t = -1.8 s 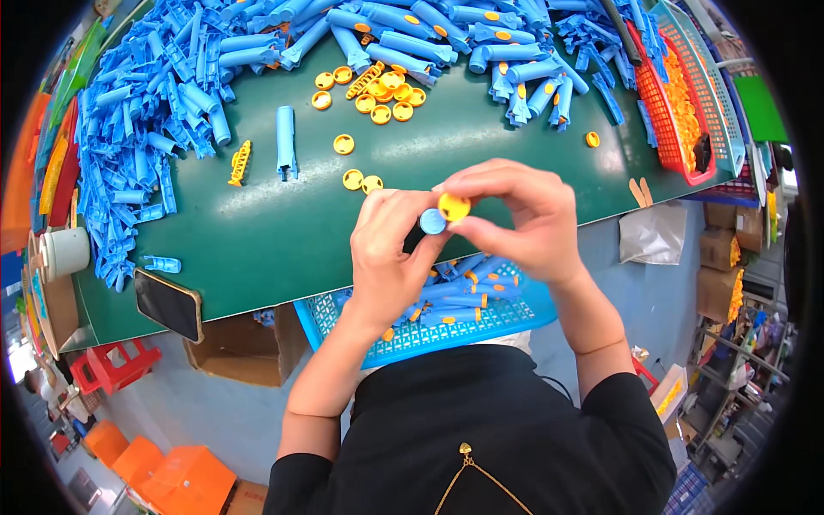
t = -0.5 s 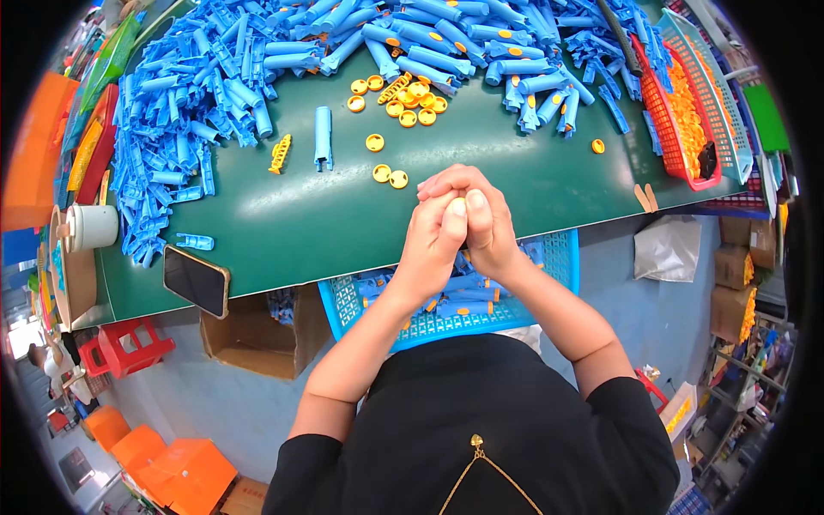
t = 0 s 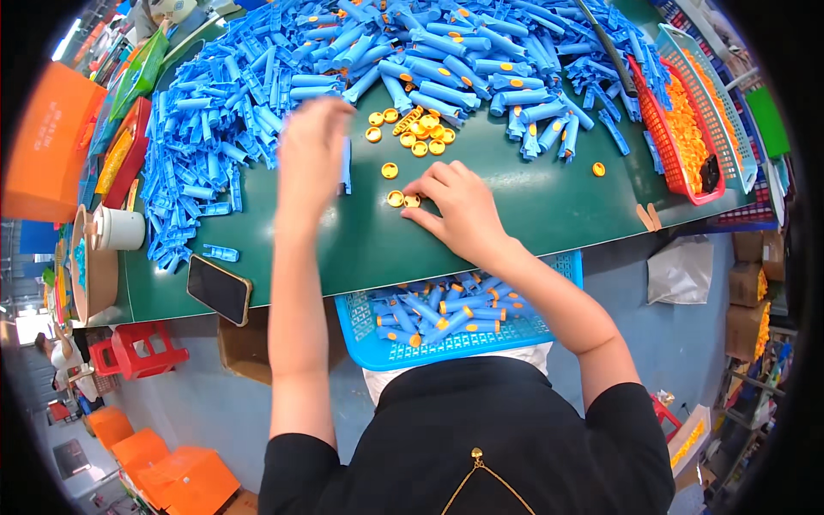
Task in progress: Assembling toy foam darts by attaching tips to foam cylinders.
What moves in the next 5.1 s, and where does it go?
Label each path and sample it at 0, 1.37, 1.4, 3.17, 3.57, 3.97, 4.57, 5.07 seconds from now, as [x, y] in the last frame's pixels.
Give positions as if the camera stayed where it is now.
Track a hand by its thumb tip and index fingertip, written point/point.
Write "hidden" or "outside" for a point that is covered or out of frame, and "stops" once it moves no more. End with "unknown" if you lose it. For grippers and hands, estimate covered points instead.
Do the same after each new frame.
blue dart tube: [313, 93] [431, 229] [428, 227] hidden hidden hidden hidden hidden
yellow round tip: [411, 201] [436, 230] [436, 229] hidden hidden hidden hidden hidden
blue dart tube: [315, 81] [315, 81] [315, 81] [317, 84] [334, 125] [433, 227] [442, 229] hidden
yellow round tip: [436, 147] [436, 147] [436, 147] [461, 180] [491, 172] [495, 178] [447, 222] [457, 224]
left hand: [347, 127]/[356, 126] [442, 262]/[434, 232] [440, 257]/[433, 223] [314, 101]/[325, 80] [337, 134]/[326, 109] [441, 241]/[437, 223] [446, 239]/[441, 223] [448, 216]/[463, 228]
right hand: [410, 213]/[417, 195] [446, 246]/[439, 220] [446, 245]/[439, 220] [464, 180]/[472, 181] [499, 172]/[511, 178] [503, 190]/[502, 174] [447, 244]/[455, 217] [448, 236]/[462, 210]

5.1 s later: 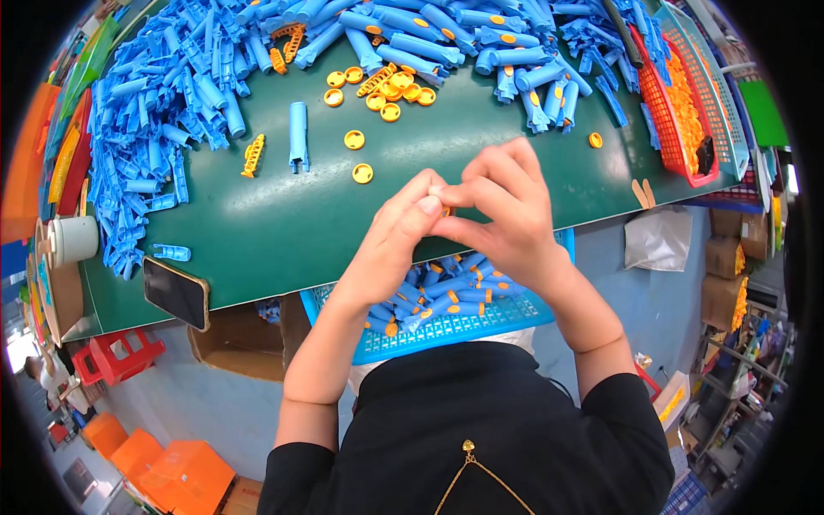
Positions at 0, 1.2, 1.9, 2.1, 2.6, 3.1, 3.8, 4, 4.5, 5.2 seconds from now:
blue dart tube: hidden [314, 29] [411, 202] [410, 203] hidden hidden [408, 252] [396, 239] hidden hidden
yellow round tip: [426, 97] [454, 126] [423, 200] [423, 203] [426, 205] [427, 204] [397, 212] [396, 222] hidden hidden
yellow round tip: [411, 93] [411, 93] [411, 93] [411, 93] [411, 93] [411, 93] [407, 109] [431, 130] [453, 122] [447, 136]
left hand: [430, 196]/[447, 207] [307, 41]/[289, 31] [419, 209]/[413, 181] [416, 211]/[410, 181] [409, 190]/[441, 200] [413, 192]/[440, 194] [376, 175]/[439, 197] [387, 205]/[413, 197] [398, 119]/[384, 120] [437, 214]/[412, 183]
right hand: [430, 219]/[448, 189] [457, 124]/[460, 115] [434, 212]/[415, 185] [437, 213]/[415, 186] [439, 214]/[420, 190] [431, 207]/[432, 181] [411, 115]/[413, 102] [428, 135]/[428, 126] [452, 131]/[451, 113] [451, 152]/[448, 133]

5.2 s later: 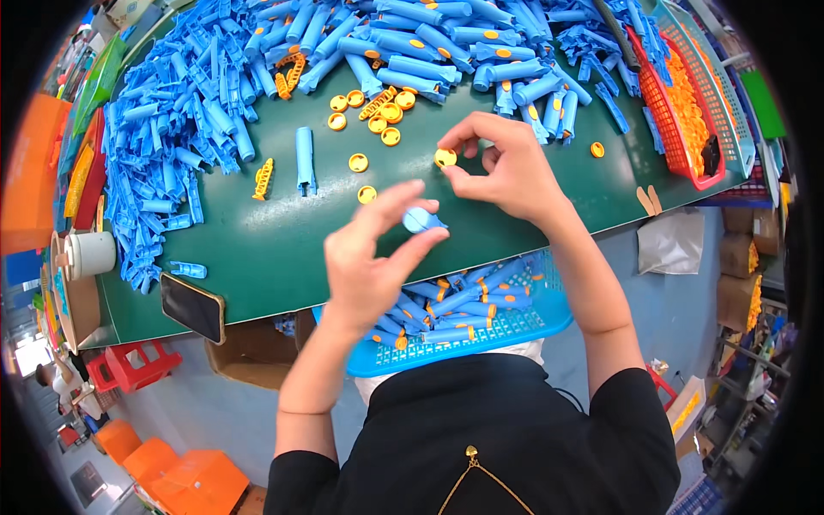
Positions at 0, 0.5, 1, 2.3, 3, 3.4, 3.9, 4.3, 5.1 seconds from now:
blue dart tube: [422, 221] [433, 240] [433, 231] hidden hidden hidden hidden hidden hidden
yellow round tip: [445, 158] [439, 240] [444, 234] hidden hidden hidden hidden hidden hidden
yellow round tip: [390, 135] [390, 135] [390, 135] hidden [437, 146] [415, 241] [425, 243] stops
left hand: [439, 233]/[414, 205] [458, 240]/[442, 223] [450, 251]/[444, 215] [311, 43]/[302, 61] [424, 237]/[397, 213] [426, 245]/[408, 213] [420, 236]/[452, 235] [412, 237]/[446, 236] [412, 239]/[445, 233]
right hand: [453, 171]/[449, 152] [450, 252]/[445, 226] [453, 246]/[456, 219] [419, 137]/[429, 136] [443, 160]/[438, 137] [434, 246]/[411, 226] [432, 249]/[426, 229] [431, 251]/[428, 233] [433, 254]/[423, 236]

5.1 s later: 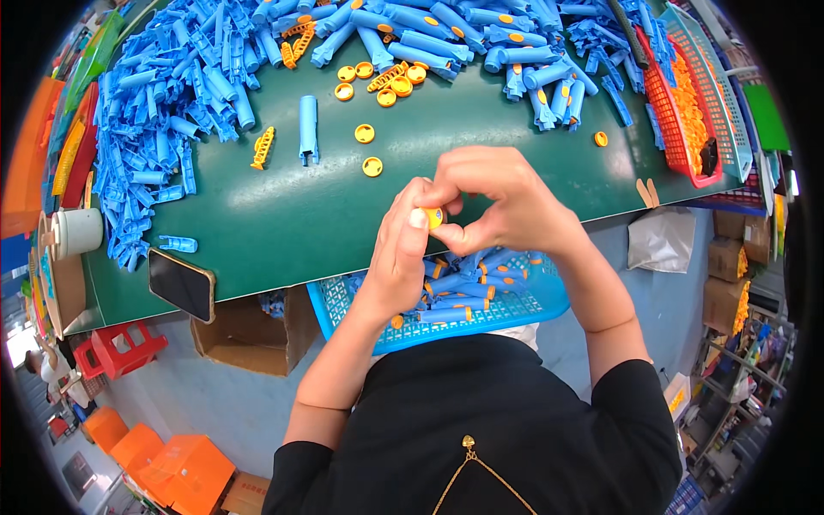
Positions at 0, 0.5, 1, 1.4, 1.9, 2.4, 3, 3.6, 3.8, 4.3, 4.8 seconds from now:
yellow round tip: [433, 216] [453, 257] hidden hidden hidden hidden hidden hidden hidden hidden hidden
blue dart tube: hidden hidden hidden [422, 182] [448, 195] [442, 190] hidden hidden hidden hidden hidden
yellow round tip: [402, 86] [402, 86] [416, 108] [463, 146] [459, 191] [460, 189] [453, 183] hidden hidden hidden hidden
blue dart tube: [375, 48] [375, 48] [375, 48] [375, 48] [375, 48] [375, 48] [375, 48] [375, 48] [389, 83] [429, 193] [421, 197]
yellow round tip: [416, 75] [416, 75] [416, 75] [416, 75] [416, 75] [416, 75] [416, 75] [430, 91] [443, 126] [449, 190] [434, 195]
left hand: [420, 211]/[449, 209] [453, 250]/[459, 244] [335, 48]/[322, 32] [437, 201]/[422, 169] [446, 208]/[446, 182] [429, 177]/[467, 184] [461, 169]/[473, 198] [360, 38]/[335, 56] [371, 43]/[336, 43] [430, 210]/[424, 175] [433, 219]/[426, 183]
right hand: [439, 229]/[430, 209] [451, 163]/[425, 161] [420, 118]/[421, 108] [464, 156]/[456, 128] [452, 219]/[466, 182] [449, 204]/[472, 183] [464, 211]/[458, 173] [431, 108]/[438, 90] [444, 141]/[438, 119] [445, 211]/[444, 173] [434, 214]/[448, 185]

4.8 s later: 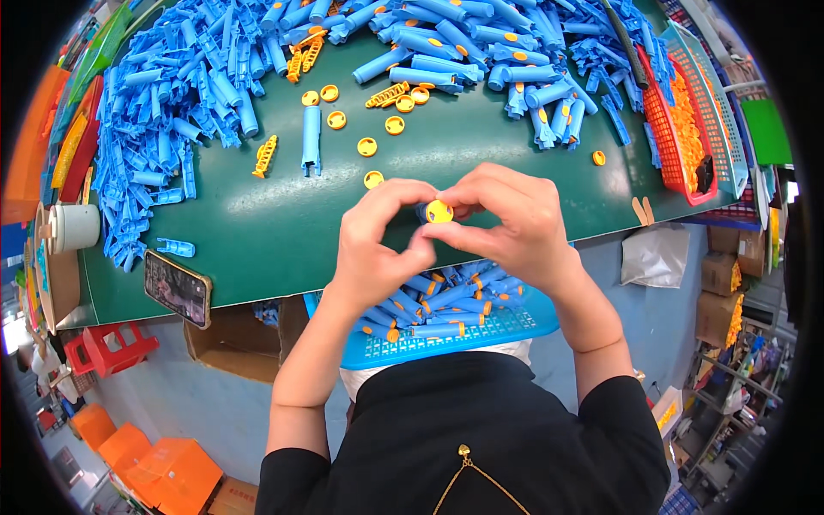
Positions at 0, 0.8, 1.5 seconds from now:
left hand: [433, 233]/[427, 198] [438, 199]/[448, 213] [332, 10]/[307, 4]
right hand: [435, 229]/[450, 201] [451, 187]/[439, 178] [451, 177]/[462, 185]

